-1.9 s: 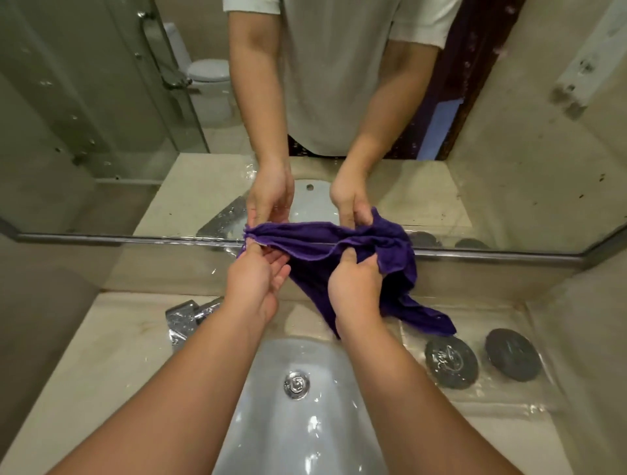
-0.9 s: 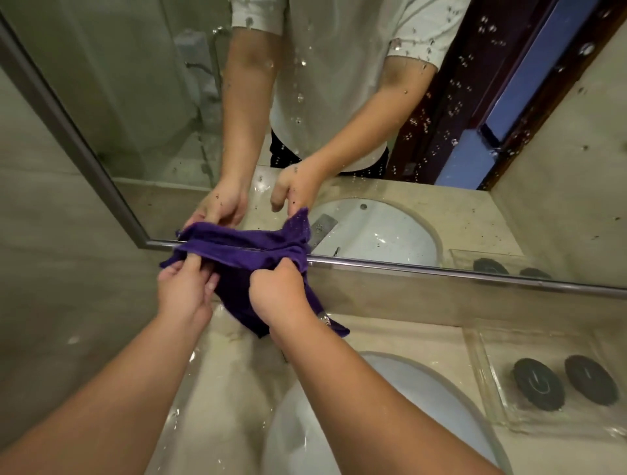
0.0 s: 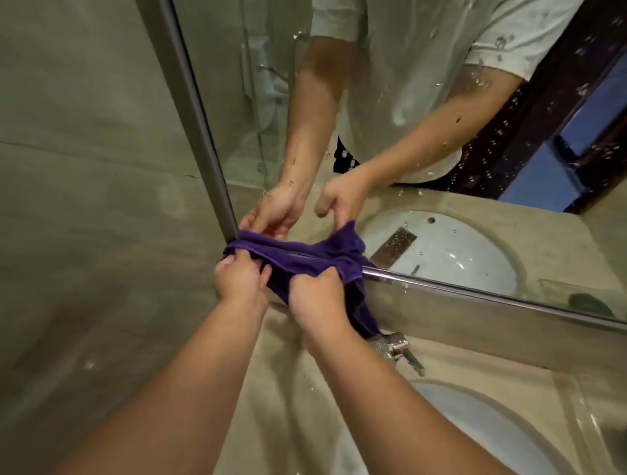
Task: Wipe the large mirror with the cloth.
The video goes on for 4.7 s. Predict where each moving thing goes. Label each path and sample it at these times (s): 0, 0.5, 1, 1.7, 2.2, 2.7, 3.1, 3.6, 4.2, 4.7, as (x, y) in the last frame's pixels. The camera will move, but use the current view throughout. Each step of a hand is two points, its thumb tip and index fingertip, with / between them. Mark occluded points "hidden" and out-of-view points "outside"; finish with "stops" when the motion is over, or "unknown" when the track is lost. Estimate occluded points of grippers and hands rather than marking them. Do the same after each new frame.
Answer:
purple cloth: (299, 264) (298, 294) (312, 279) (268, 240) (351, 260) (438, 281) (265, 244) (368, 264) (597, 318) outside
left hand: (246, 245)/(249, 240) (294, 302)/(298, 289) (286, 281)/(295, 274) (250, 255)/(251, 250) (344, 264)/(330, 266) (419, 285)/(402, 309) (245, 250)/(248, 256) (351, 271)/(341, 283) (579, 321)/(564, 339) outside
right hand: (297, 280)/(303, 261) (302, 310)/(287, 291) (344, 286)/(335, 259) (260, 289)/(248, 240) (368, 311)/(349, 272) (454, 327)/(456, 288) (282, 277)/(271, 254) (375, 295)/(379, 283) (616, 348)/(617, 339) outside

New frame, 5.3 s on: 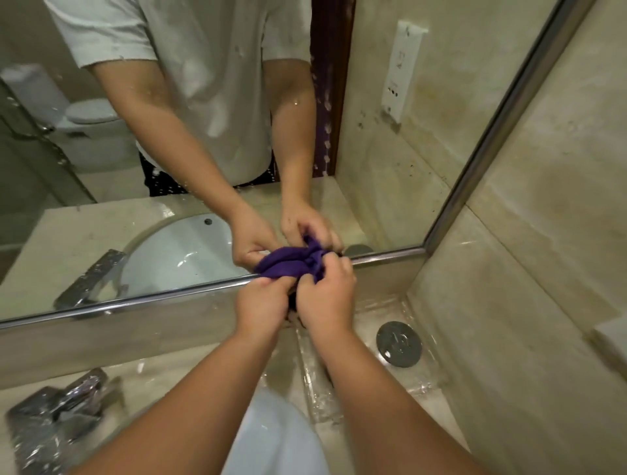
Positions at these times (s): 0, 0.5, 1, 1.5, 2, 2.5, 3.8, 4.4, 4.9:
purple cloth: (297, 265) (132, 329) outside outside (107, 471) (296, 327) (287, 188) (211, 2) (349, 209)
left hand: (299, 278)/(298, 288) (129, 331)/(134, 337) outside outside outside (171, 235)/(142, 310) (274, 233)/(262, 178) (183, 102)/outside (326, 266)/(316, 228)
right hand: (310, 279)/(314, 272) (149, 341)/(139, 334) outside (50, 442)/outside (257, 353)/(247, 366) (372, 245)/(419, 257) (305, 171)/(351, 193) outside (392, 182)/(430, 194)

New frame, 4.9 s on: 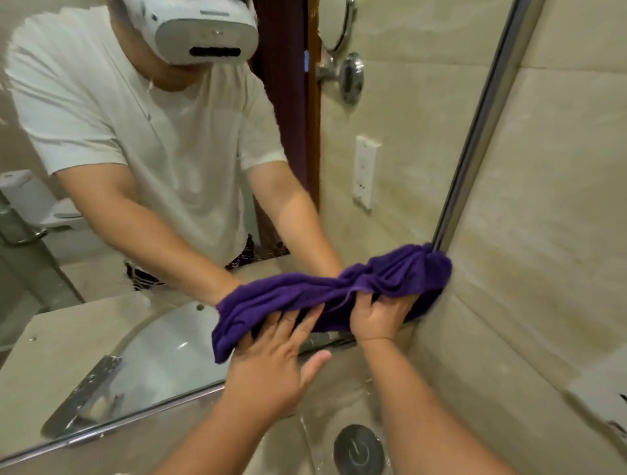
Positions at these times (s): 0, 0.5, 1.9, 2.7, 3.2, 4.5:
purple cloth: (335, 296) (331, 290) (173, 355) (174, 311) (181, 391) outside
left hand: (322, 355)/(307, 316) (318, 354)/(301, 313) (127, 413)/(119, 388) (134, 394)/(122, 329) outside/(118, 437) outside
right hand: (368, 270)/(403, 271) (360, 256)/(403, 261) (173, 331)/(250, 306) (179, 276)/(284, 262) (169, 376)/(238, 353) outside/(69, 222)

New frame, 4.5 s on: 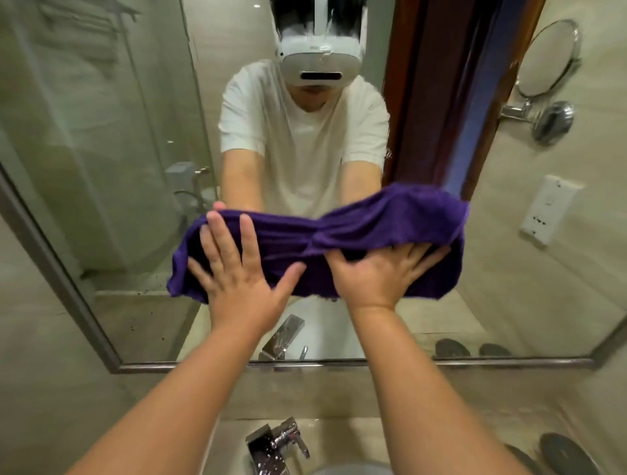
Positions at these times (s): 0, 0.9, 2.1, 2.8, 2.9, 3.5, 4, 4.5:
purple cloth: (321, 245) (398, 172) (317, 342) (230, 164) (226, 225) (230, 334) (169, 226) (260, 369)
left hand: (299, 265)/(237, 215) (374, 173)/(297, 113) (293, 352)/(240, 313) (200, 195)/(91, 123) (196, 255)/(105, 199) (206, 328)/(129, 309) (144, 221)/(54, 185) (226, 369)/(182, 349)
right hand: (325, 239)/(395, 212) (411, 147)/(510, 127) (307, 345)/(362, 321) (222, 164)/(319, 113) (219, 235)/(293, 183) (219, 339)/(275, 297) (184, 243)/(221, 211) (308, 396)/(300, 384)

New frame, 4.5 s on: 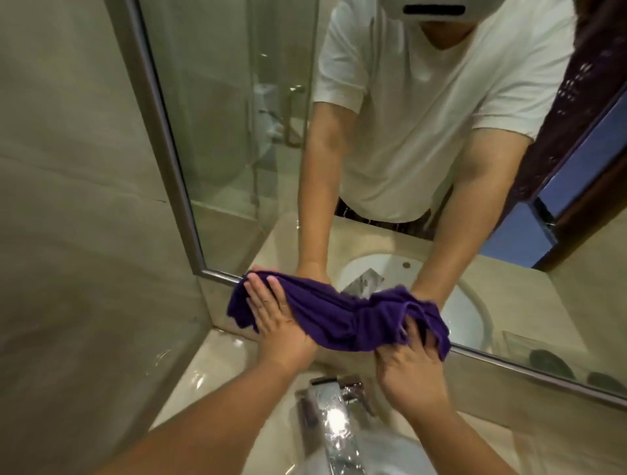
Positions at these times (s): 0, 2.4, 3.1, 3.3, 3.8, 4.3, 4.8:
purple cloth: (341, 318) (302, 267) outside outside hidden outside hidden
left hand: (308, 307)/(268, 272) (236, 274)/(237, 284) outside outside unknown
right hand: (384, 362)/(376, 347) (280, 290)/(288, 264) outside outside unknown

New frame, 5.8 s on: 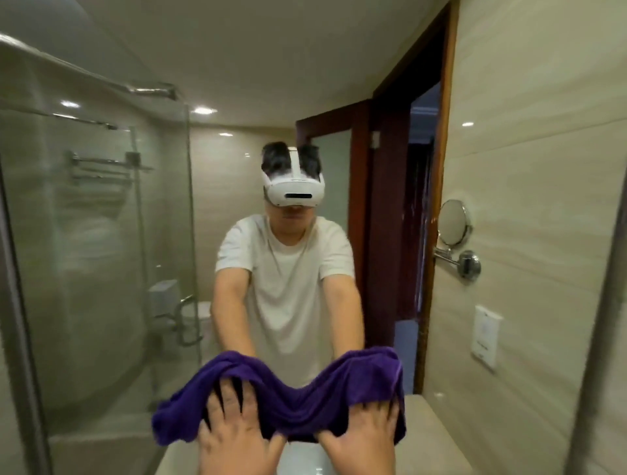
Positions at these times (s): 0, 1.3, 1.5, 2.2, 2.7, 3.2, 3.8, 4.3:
purple cloth: (289, 404) (429, 253) (432, 264) (497, 266) (504, 392) outside outside outside
left hand: (292, 445)/(247, 391) (440, 282)/(400, 232) (446, 302)/(406, 247) (497, 303)/(477, 247) (511, 428)/(485, 380) outside outside outside
right hand: (305, 440)/(351, 362) (444, 255)/(468, 228) (450, 271)/(474, 246) (512, 268)/(538, 243) (526, 399)/(552, 371) outside outside outside

